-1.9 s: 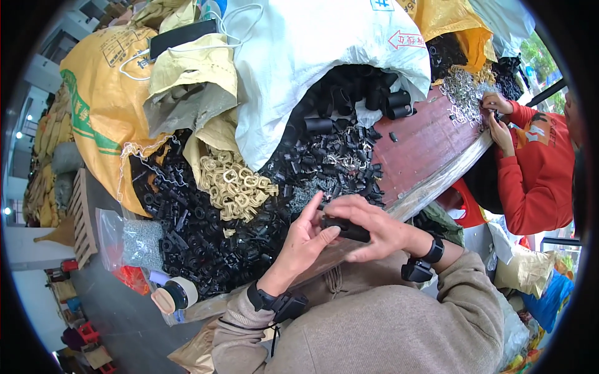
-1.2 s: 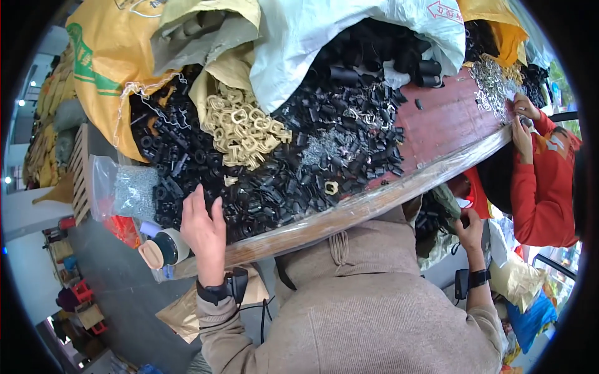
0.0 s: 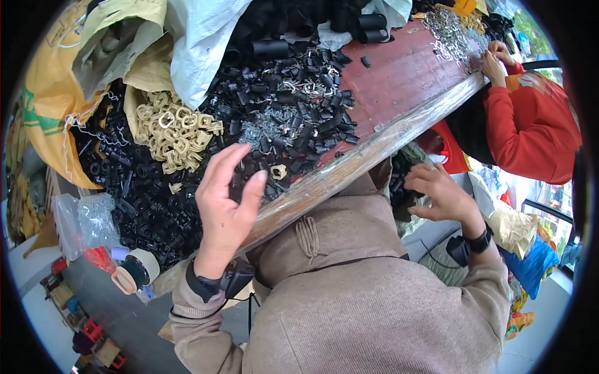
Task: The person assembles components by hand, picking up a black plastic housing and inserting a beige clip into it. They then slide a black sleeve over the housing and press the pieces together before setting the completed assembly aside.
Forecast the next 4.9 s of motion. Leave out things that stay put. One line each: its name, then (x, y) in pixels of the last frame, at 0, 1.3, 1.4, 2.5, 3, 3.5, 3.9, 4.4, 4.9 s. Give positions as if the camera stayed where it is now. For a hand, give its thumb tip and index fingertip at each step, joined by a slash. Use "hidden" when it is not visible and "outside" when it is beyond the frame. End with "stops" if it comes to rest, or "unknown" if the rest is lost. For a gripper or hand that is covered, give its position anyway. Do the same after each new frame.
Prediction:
black plastic housing: hidden hidden hidden hidden hidden (181, 174) (274, 173) (278, 174) (276, 179)
left hand: (260, 173)/(248, 148) (292, 189)/(288, 176) (291, 187)/(287, 175) (230, 192)/(228, 197) (168, 209)/(163, 209) (177, 198)/(174, 168) (274, 184)/(281, 161) (259, 165)/(277, 165) (262, 174)/(277, 167)
right hand: (413, 209)/(409, 188) (325, 167)/(325, 161) (323, 167)/(322, 161) (300, 181)/(305, 177) (312, 167)/(315, 165) (295, 174)/(299, 172) (293, 174)/(296, 170) (294, 179)/(295, 174) (293, 185)/(286, 177)

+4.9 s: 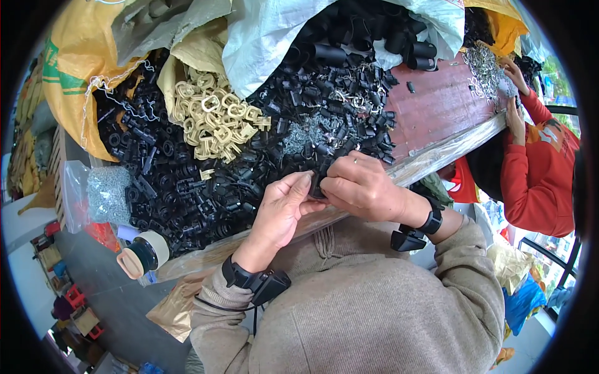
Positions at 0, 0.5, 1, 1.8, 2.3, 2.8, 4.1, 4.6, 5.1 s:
black plastic housing: (316, 186) (326, 180) (309, 145) (310, 143) (314, 144) (320, 139) (330, 164) (336, 171) (318, 172)
small metal wire clip: hidden hidden hidden hidden (353, 107) (337, 145) (334, 170) (340, 179) (328, 182)
left hand: (304, 178)/(318, 173) (321, 188)/(330, 176) (298, 151)/(309, 149) (297, 151)/(308, 147) (303, 152)/(312, 149) (309, 144)/(319, 134) (315, 164)/(324, 157) (325, 172)/(331, 164) (306, 178)/(316, 170)
right hand: (332, 195)/(329, 186) (337, 193)/(341, 188) (366, 104)/(367, 95) (358, 103)/(357, 96) (360, 109)/(363, 118) (342, 142)/(347, 144) (341, 163)/(349, 161) (350, 173)/(354, 170) (345, 182)/(353, 172)

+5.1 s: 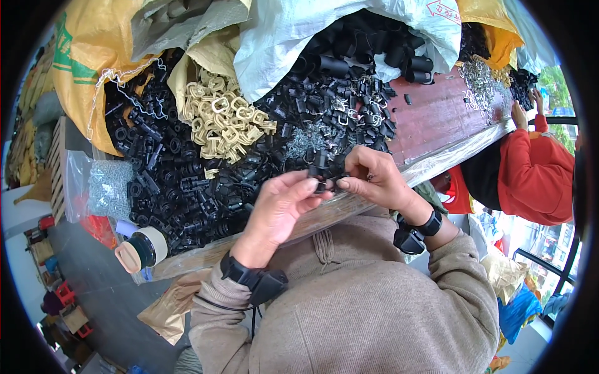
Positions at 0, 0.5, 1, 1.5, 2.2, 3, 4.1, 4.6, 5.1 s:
black plastic housing: (319, 176) (297, 177) (317, 174) (329, 175) (317, 167) (328, 158) (337, 168) (341, 166) (330, 176)
beige plastic clip: hidden (316, 169) (326, 180) (326, 180) (315, 177) (325, 167) (330, 173) (330, 170) (330, 177)
black cylindrical sleeve: hidden hidden hidden hidden hidden hidden (417, 89) (386, 156) (362, 175)
small metal wire clip: (328, 185) (301, 189) hidden hidden hidden hidden hidden hidden hidden
left hand: (308, 181)/(317, 173) (290, 186)/(296, 178) (308, 184)/(315, 173) (319, 185)/(326, 178) (310, 179)/(317, 174) (321, 174)/(324, 163) (325, 173)/(334, 169) (328, 169)/(335, 160) (333, 181)/(337, 169)
right hand: (344, 186)/(352, 177) (320, 177)/(319, 172) (335, 175)/(330, 178) (336, 178)/(339, 169) (360, 131)/(359, 130) (335, 176)/(342, 179) (412, 87)/(419, 77) (389, 172)/(380, 148) (363, 194)/(356, 159)

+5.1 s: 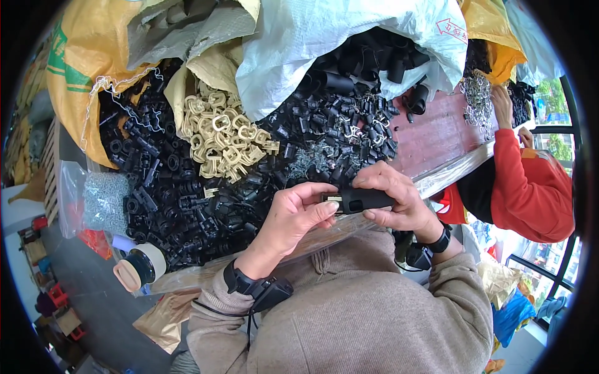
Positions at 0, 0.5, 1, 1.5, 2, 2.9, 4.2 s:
black cylindrical sleeve: (365, 199) (361, 197) (350, 197) (333, 196) (324, 226) (319, 231) hidden
left hand: (336, 205)/(339, 191) (331, 198)/(332, 187) (335, 199)/(334, 183) (340, 213)/(335, 185) (315, 182)/(348, 184) (311, 182)/(337, 191) (197, 211)/(190, 195)
right hand: (365, 218)/(360, 184) (355, 212)/(358, 175) (344, 212)/(349, 175) (339, 220)/(327, 182) (326, 239)/(317, 209) (320, 248)/(311, 221) (351, 200)/(354, 197)

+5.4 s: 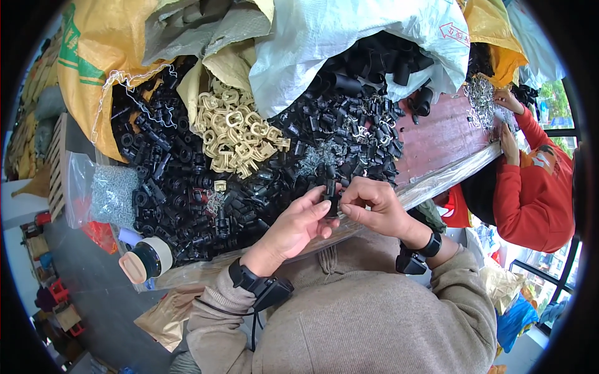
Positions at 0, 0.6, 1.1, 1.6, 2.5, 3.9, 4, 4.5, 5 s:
black plastic housing: (331, 199) (338, 202) (335, 199) (338, 209) (336, 210) (333, 187) (331, 184) (326, 183) (334, 192)
small metal wire clip: hidden hidden hidden hidden hidden (341, 185) (340, 184) (340, 191) (346, 200)
left hand: (332, 203)/(338, 190) (332, 208)/(341, 201) (328, 205)/(339, 202) (326, 208)/(338, 207) (325, 213)/(337, 212) (321, 193)/(336, 184) (319, 191)/(334, 184) (312, 188)/(330, 184) (320, 195)/(333, 191)
right hand: (344, 208)/(347, 205) (344, 218)/(343, 211) (342, 214)/(340, 206) (355, 233)/(342, 219) (363, 146)/(362, 135) (345, 188)/(341, 177) (343, 188)/(339, 179) (349, 192)/(348, 188) (352, 192)/(353, 195)

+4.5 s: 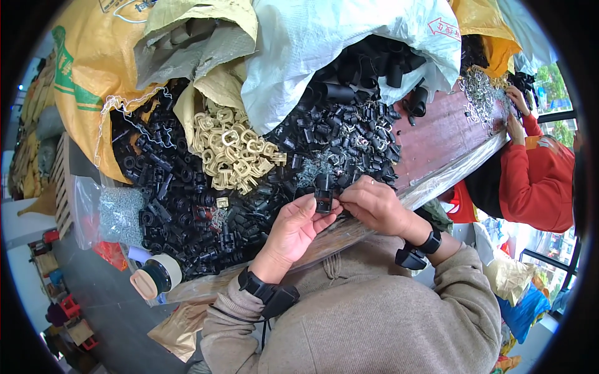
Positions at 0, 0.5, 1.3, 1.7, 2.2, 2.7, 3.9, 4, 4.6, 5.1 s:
black plastic housing: (324, 194) (332, 202) (338, 209) (231, 222) (226, 205) (303, 210) (321, 205) (323, 206) (326, 206) (322, 204)
beige plastic clip: (222, 202) (222, 202) (222, 202) (222, 202) (271, 208) (322, 214) (344, 198) (337, 208) (326, 212) (320, 213)
left hand: (310, 200)/(328, 195) (319, 207)/(332, 201) (331, 219)/(338, 211) (244, 220)/(231, 205) (232, 219)/(231, 203) (289, 219)/(306, 207) (314, 218)/(320, 205) (315, 219)/(323, 207) (314, 216)/(325, 210) (312, 213)/(320, 206)
right hand: (347, 202)/(346, 198) (350, 201)/(351, 204) (342, 222)/(350, 211) (338, 222)/(344, 213) (336, 221)/(340, 215) (323, 228)/(320, 207) (352, 195)/(344, 190) (346, 206)/(340, 199) (334, 215)/(330, 206) (399, 153)/(399, 145)

